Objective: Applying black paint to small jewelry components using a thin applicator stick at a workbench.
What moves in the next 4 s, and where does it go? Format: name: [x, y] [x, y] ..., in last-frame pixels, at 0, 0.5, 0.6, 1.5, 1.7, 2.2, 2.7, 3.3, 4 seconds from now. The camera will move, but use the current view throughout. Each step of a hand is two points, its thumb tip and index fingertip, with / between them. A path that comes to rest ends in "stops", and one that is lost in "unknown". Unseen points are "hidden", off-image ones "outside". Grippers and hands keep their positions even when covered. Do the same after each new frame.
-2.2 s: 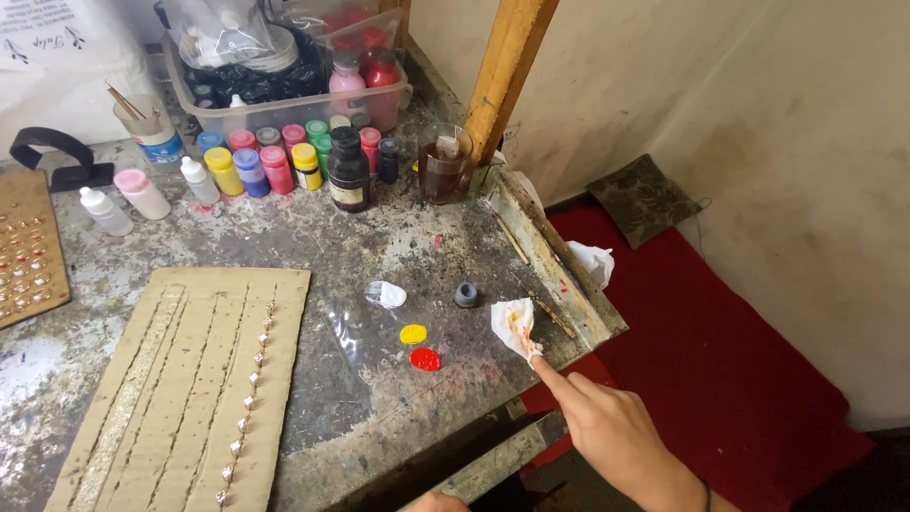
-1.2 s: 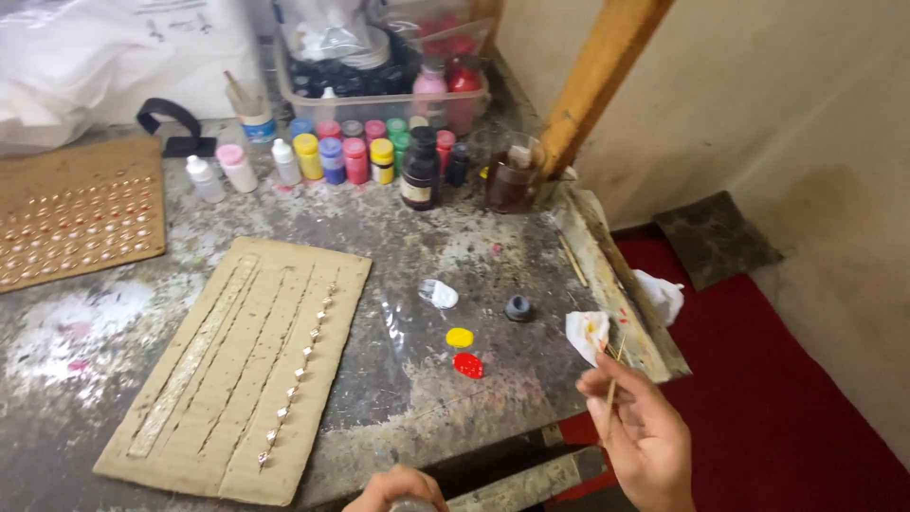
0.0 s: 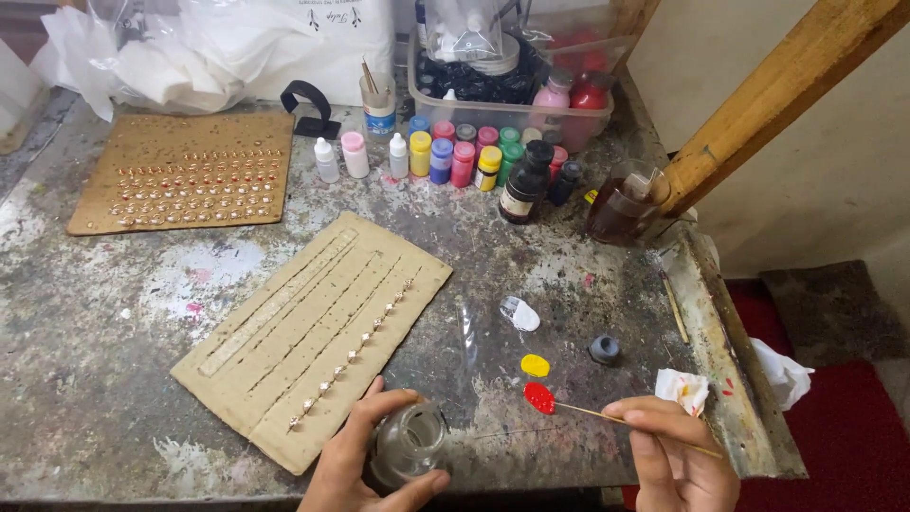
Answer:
thin wooden applicator stick: [634, 428] [611, 466] [587, 474] [516, 429] [516, 429] [540, 427] [568, 393] [574, 395] [512, 435]
clear glass bottle: [407, 444] [456, 419] [464, 422] [464, 420] [464, 419] [459, 417] [446, 411] [450, 411] [460, 422]
left hand: [444, 479]/[418, 401] [444, 434]/[449, 373] [443, 425]/[450, 376] [428, 427]/[460, 385] [421, 429]/[461, 386] [417, 424]/[454, 382] [423, 419]/[436, 376] [414, 424]/[437, 376] [426, 420]/[453, 385]
right hand: [642, 430]/[634, 420] outside/[676, 489] outside/[641, 486] [520, 424]/[524, 429] [518, 422]/[522, 428] [550, 423]/[556, 423] [583, 389]/[582, 388] [589, 391]/[591, 392] [520, 428]/[524, 430]

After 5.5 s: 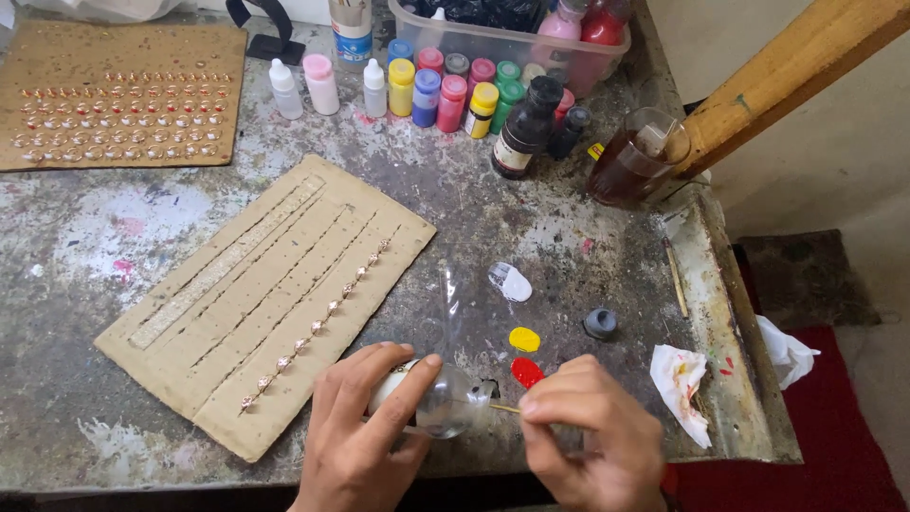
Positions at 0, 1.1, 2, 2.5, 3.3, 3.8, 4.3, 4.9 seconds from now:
thin wooden applicator stick: [512, 410] [552, 361] [561, 369] [567, 370] [543, 400] [553, 363] [547, 361] [558, 388]
left hand: [405, 398]/[430, 361] [422, 389]/[415, 350] [418, 392]/[415, 351] [399, 397]/[418, 351] [395, 398]/[422, 356] [414, 391]/[414, 350] [405, 395]/[414, 350] [425, 392]/[419, 351]
right hand: [525, 415]/[529, 413] [570, 353]/[568, 348] [584, 364]/[584, 366] [586, 367]/[589, 368] [560, 400]/[566, 399] [574, 355]/[573, 350] [564, 354]/[560, 350] [587, 383]/[595, 384]

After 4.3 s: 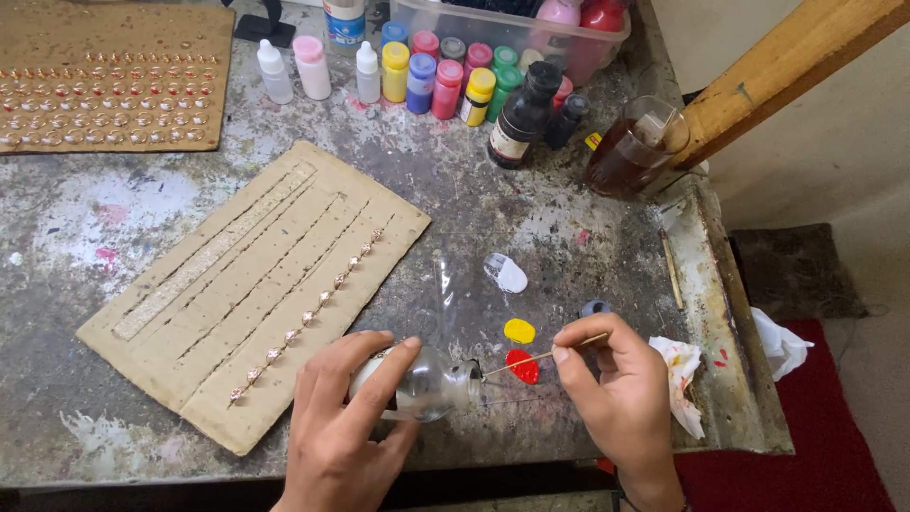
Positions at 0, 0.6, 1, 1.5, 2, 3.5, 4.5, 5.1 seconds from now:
thin wooden applicator stick: [545, 356] [556, 383] [646, 369] [661, 262] [653, 354] outside outside [641, 459]
clear glass bottle: [419, 383] [421, 386] [414, 392] [431, 448] [495, 465] outside outside outside
gray rubber bottle stopper: [596, 307] [596, 307] [596, 307] [596, 307] [621, 446] outside outside [518, 510]
left hand: [400, 389]/[409, 344] [420, 387]/[414, 345] [409, 396]/[403, 349] [467, 478]/[425, 398] outside/[505, 414] outside/[485, 450] outside/[470, 461] outside/[467, 456]
right hand: [561, 348]/[558, 344] [586, 377]/[593, 379] [689, 401]/[694, 388] [591, 352]/[630, 273] [647, 485]/[639, 420] outside outside outside/[593, 479]

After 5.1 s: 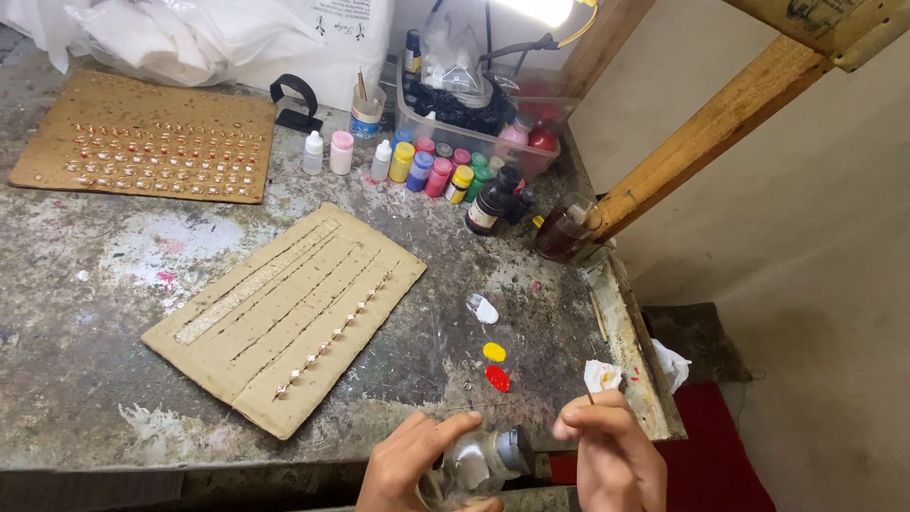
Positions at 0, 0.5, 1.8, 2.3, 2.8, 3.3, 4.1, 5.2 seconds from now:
thin wooden applicator stick: [591, 401] [543, 440] [575, 423] [591, 431] [555, 426] [591, 428] [637, 453] [608, 479]
clear glass bottle: [471, 465] [472, 471] [462, 485] [477, 264] [464, 192] stops
gray rubber bottle stopper: [516, 451] [518, 455] [493, 471] [479, 239] [464, 166] [482, 167] stops
left hand: [505, 495]/[479, 418] [505, 498]/[482, 417] [490, 507]/[468, 433] [489, 296]/[484, 236] [477, 209]/[451, 179] [476, 221]/[467, 164] [621, 475]/[620, 405] [534, 229]/[527, 176]
right hand: [585, 445]/[564, 419] [524, 470]/[524, 446] [535, 503]/[561, 418] [594, 471]/[596, 438] [601, 459]/[576, 434] [598, 444]/[603, 445] [626, 452]/[622, 440] [576, 506]/outside

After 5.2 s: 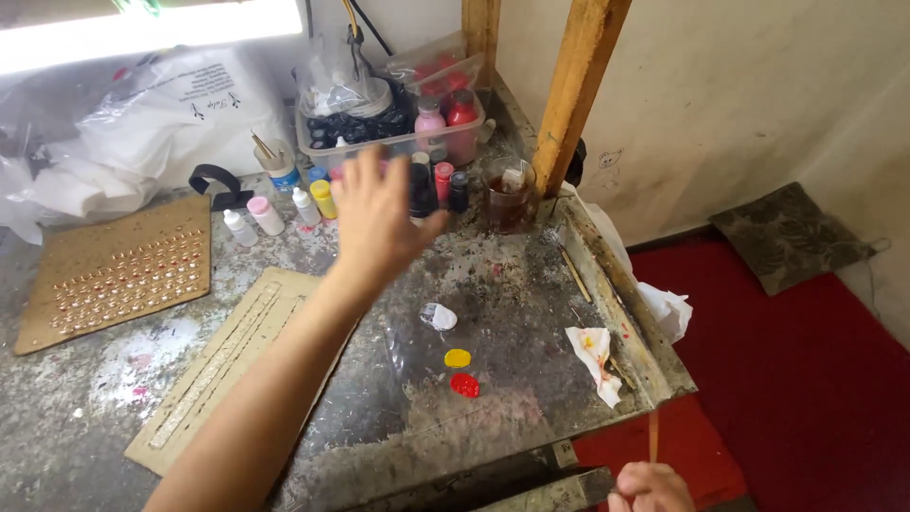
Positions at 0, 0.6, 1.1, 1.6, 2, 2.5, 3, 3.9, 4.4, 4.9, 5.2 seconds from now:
thin wooden applicator stick: [653, 441] [653, 449] [610, 491] hidden hidden hidden hidden [576, 396] [457, 442] [422, 429] [411, 425]
black paint bottle with white label: [421, 196] [422, 208] [410, 174] outside outside outside [453, 508] [373, 436] [384, 429] stops
black bottle cap: [418, 174] [415, 176] [417, 155] [467, 511] outside hidden hidden [515, 345] stops
left hand: [446, 220]/[411, 172] [441, 196]/[392, 178] [436, 179]/[408, 168] outside/[485, 478] [447, 499]/[451, 475] outside [456, 511]/[472, 503] [380, 455]/[356, 401] [376, 442]/[365, 402] [370, 440]/[366, 407] [363, 440]/[366, 408]
right hand: [623, 478]/[646, 486] [638, 467]/[657, 482] [666, 505]/[650, 476] outside/[466, 478] [451, 497]/[448, 501] [450, 510]/[470, 510] [516, 466]/[515, 483] [576, 393]/[552, 374] [494, 445]/[491, 430] [430, 423]/[438, 427] [410, 430]/[416, 429]

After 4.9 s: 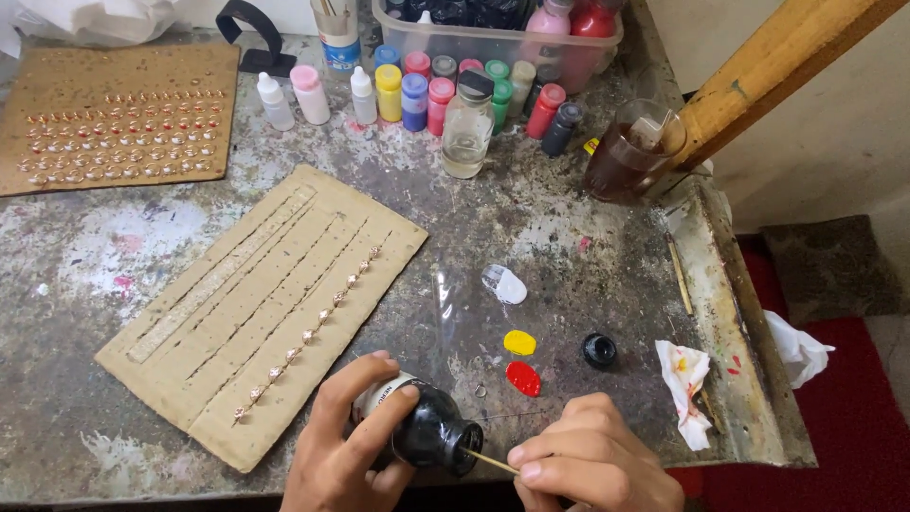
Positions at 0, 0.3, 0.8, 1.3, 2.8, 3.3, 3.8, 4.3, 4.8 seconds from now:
thin wooden applicator stick: [500, 465] [487, 457] [476, 453] [549, 433] [541, 455] [474, 458] [562, 414] [546, 391] [542, 389]
black paint bottle with white label: [421, 422] [420, 422] [421, 424] [407, 409] [408, 412] [414, 423] [399, 406] [404, 411] [405, 412]
left hand: [401, 425]/[410, 392] [393, 424]/[410, 393] [404, 420]/[412, 397] [390, 420]/[397, 380] [392, 420]/[394, 382] [405, 422]/[403, 394] [397, 411]/[386, 378] stops
right hand: [512, 458]/[525, 470] [486, 464]/[494, 463] [474, 459]/[479, 463] [595, 444]/[605, 440] [582, 464]/[604, 466] [465, 454]/[470, 459] [610, 421]/[622, 422] [557, 386]/[558, 389] [552, 385]/[555, 385]

